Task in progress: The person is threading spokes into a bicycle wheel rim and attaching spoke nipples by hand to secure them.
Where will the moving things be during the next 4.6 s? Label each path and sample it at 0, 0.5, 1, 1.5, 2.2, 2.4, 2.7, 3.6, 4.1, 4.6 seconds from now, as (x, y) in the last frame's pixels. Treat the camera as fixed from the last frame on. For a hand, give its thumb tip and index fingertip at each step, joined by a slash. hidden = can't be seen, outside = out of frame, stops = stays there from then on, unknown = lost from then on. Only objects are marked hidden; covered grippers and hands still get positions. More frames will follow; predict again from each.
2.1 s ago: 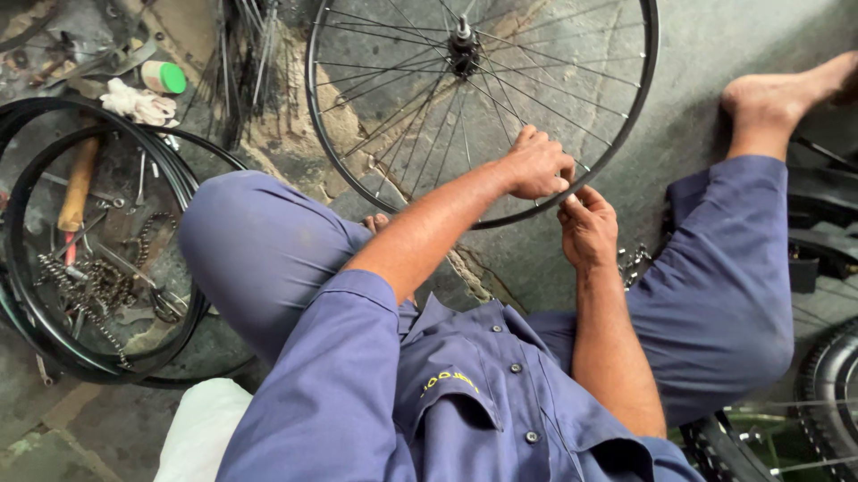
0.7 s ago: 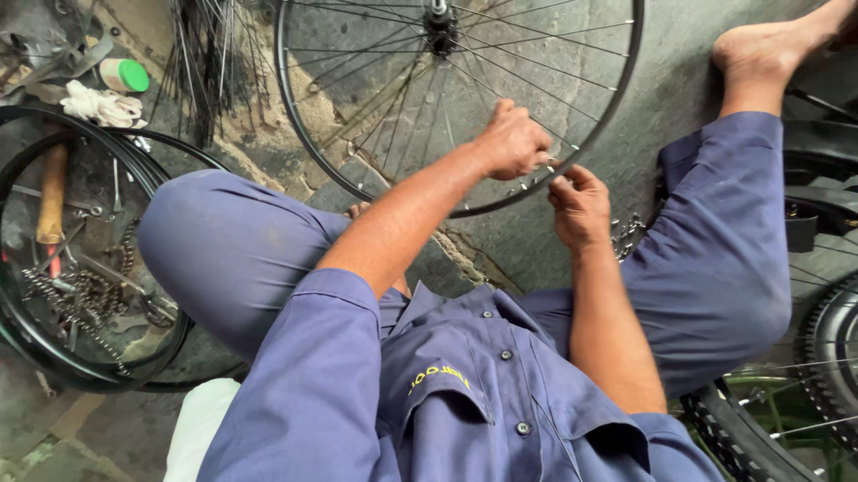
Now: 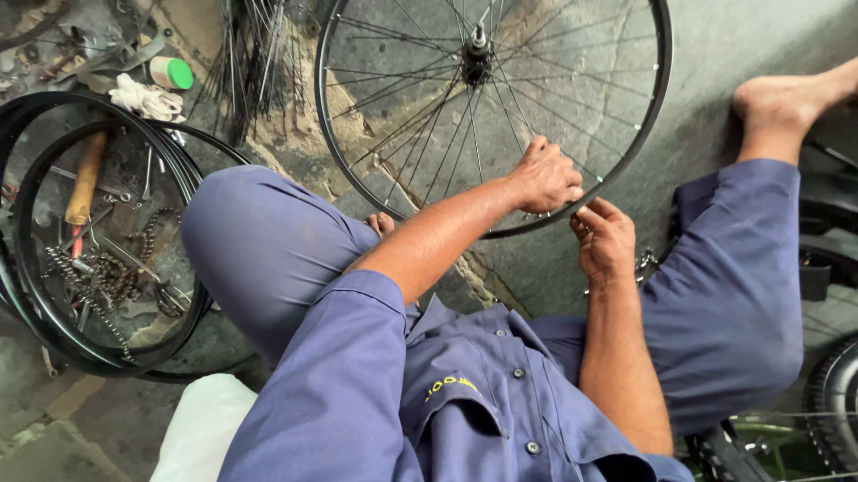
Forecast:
black spoked bicycle wheel: (479, 62) (477, 62) (492, 57) (489, 85) (489, 99) (480, 91) (482, 90) (493, 86) stops
handful of silver spoke nipples: (585, 230) (582, 228) (581, 230) hidden hidden hidden hidden (635, 213) hidden hidden
left hand: (577, 197)/(572, 193) (574, 196)/(568, 195) (563, 202)/(555, 203) (508, 242)/(504, 238) (388, 215)/(378, 209) (391, 213)/(382, 209) (392, 214)/(384, 209) (408, 209)/(397, 207) (412, 206)/(403, 206) (413, 203)/(405, 205)
right hand: (580, 208)/(579, 195) (581, 210)/(577, 199) (608, 190)/(577, 212) (627, 191)/(601, 205) (633, 195)/(613, 194) (641, 190)/(614, 190) (642, 187)/(617, 191) (659, 188)/(648, 187) (688, 107)/(662, 122) (704, 24)/(687, 42)

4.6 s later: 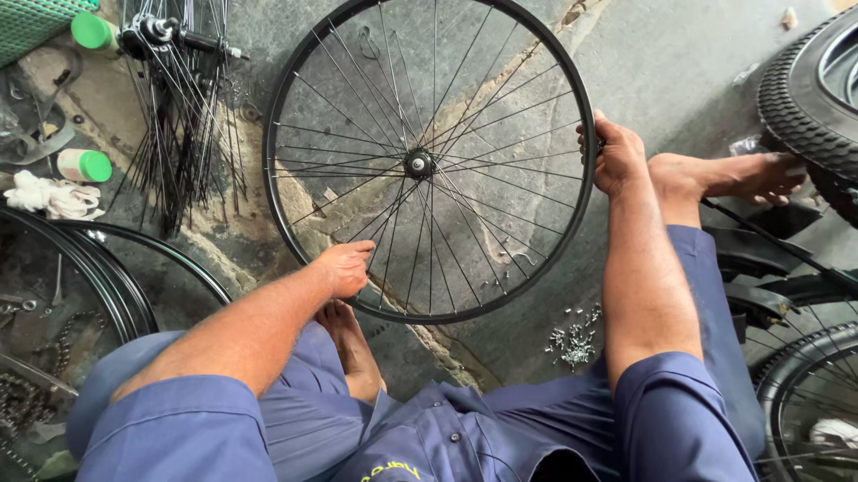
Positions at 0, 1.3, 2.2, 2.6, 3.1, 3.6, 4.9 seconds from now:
black spoked bicycle wheel: (420, 165) (406, 157) (369, 191) (372, 187) (370, 187) (354, 183) (371, 178)
left hand: (349, 281)/(342, 284) (428, 311)/(425, 311) (469, 315)/(469, 305) (477, 305)/(471, 297) (476, 310)/(471, 302) (514, 263)/(512, 257) (365, 232)/(366, 233)
right hand: (603, 113)/(590, 127) (570, 262)/(553, 273) (503, 301)/(484, 318) (508, 299)/(487, 315) (508, 299)/(487, 314) (502, 303)/(483, 317) (478, 282)/(478, 296)

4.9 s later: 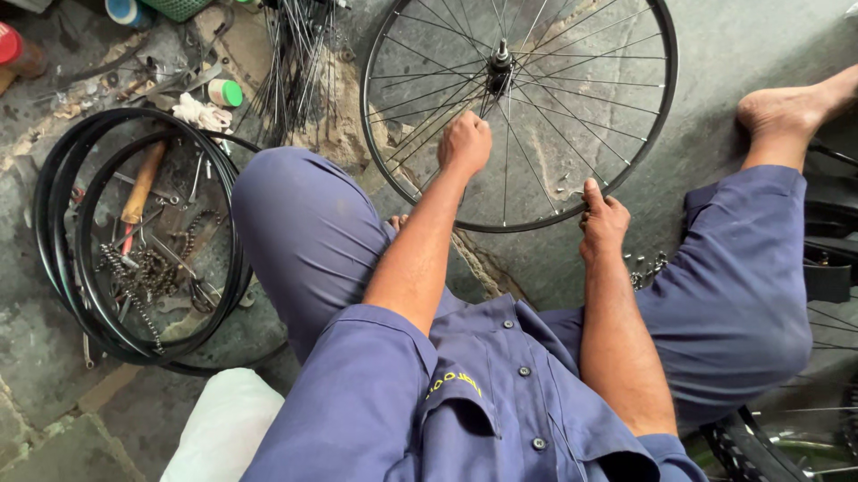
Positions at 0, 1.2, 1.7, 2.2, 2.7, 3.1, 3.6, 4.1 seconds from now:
left hand: (488, 126)/(487, 130) (488, 142)/(479, 142) (553, 158)/(557, 164) (577, 188)/(570, 188) (591, 180)/(586, 178) (587, 172)/(582, 174) stops
right hand: (590, 182)/(586, 200) (570, 190)/(579, 198) (557, 197)/(570, 202) (610, 202)/(592, 206) (620, 208)/(612, 201) (622, 195)/(614, 194) (610, 196)/(608, 193) (604, 203)/(609, 200)

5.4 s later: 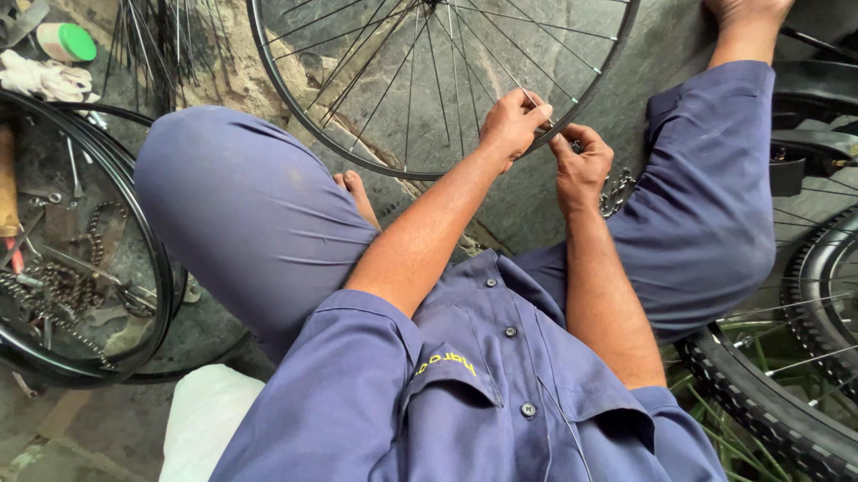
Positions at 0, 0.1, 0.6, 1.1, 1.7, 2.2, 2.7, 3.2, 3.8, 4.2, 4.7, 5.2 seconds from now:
black spoked bicycle wheel: (433, 1) outside outside outside outside outside outside outside outside (419, 10) (419, 17) (416, 20)
handful of silver spoke nipples: (576, 146) (577, 146) hidden hidden (554, 159) (554, 146) (558, 148) (555, 149) (560, 150) (555, 154) (550, 153) (554, 137)
left hand: (547, 108)/(541, 109) (546, 110)/(541, 110) (544, 103)/(536, 90) (538, 123)/(546, 110) (539, 119)/(548, 104) (536, 112)/(545, 101) (537, 113)/(546, 104) (539, 107)/(543, 103) (484, 129)/(473, 135) (518, 101)/(515, 103) (529, 98)/(521, 104) (526, 101)/(522, 96)
right hand: (549, 135)/(556, 131) (550, 133)/(558, 129) (549, 132)/(552, 124) (539, 136)/(543, 128) (546, 140)/(545, 125) (554, 132)/(546, 121) (556, 124)/(549, 120) (554, 133)/(547, 122) (555, 133)/(546, 123) (553, 131)/(549, 122) (545, 130)/(548, 122) (530, 128)/(536, 122)

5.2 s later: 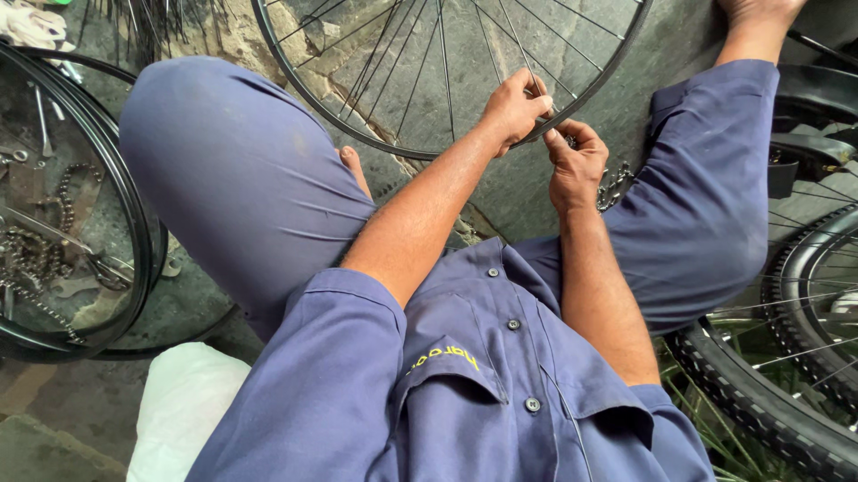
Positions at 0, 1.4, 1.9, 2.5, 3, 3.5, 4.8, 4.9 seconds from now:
left hand: (547, 101)/(542, 96) (551, 108)/(550, 91) (553, 106)/(546, 93) (554, 102)/(537, 89) (550, 105)/(531, 93) (555, 123)/(560, 110) (561, 115)/(550, 115) (559, 119)/(550, 117)
right hand: (547, 130)/(554, 124) (552, 123)/(564, 117) (551, 122)/(556, 116) (550, 122)/(554, 116) (555, 121)/(560, 118) (561, 131)/(561, 120) stops

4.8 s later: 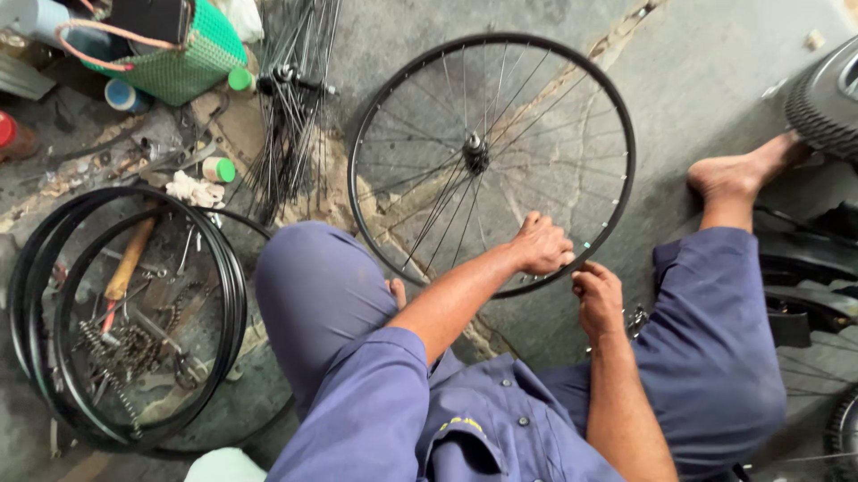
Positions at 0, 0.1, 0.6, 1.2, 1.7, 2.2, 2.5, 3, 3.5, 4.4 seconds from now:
left hand: (569, 258)/(562, 258) (568, 260)/(562, 259) (571, 258)/(565, 258) (485, 201)/(472, 180) (471, 196)/(469, 194) (461, 210)/(460, 214) (440, 210)/(439, 211) (492, 196)/(485, 201) (483, 232)/(478, 211) (554, 243)/(545, 238)
right hand: (572, 276)/(568, 262) (575, 274)/(571, 262) (585, 268)/(581, 259) (572, 260)/(569, 269) (573, 260)/(572, 270) (565, 260)/(569, 268) (565, 259)/(569, 265) (566, 257)/(569, 266) (568, 256)/(571, 264) (578, 273)/(581, 267)

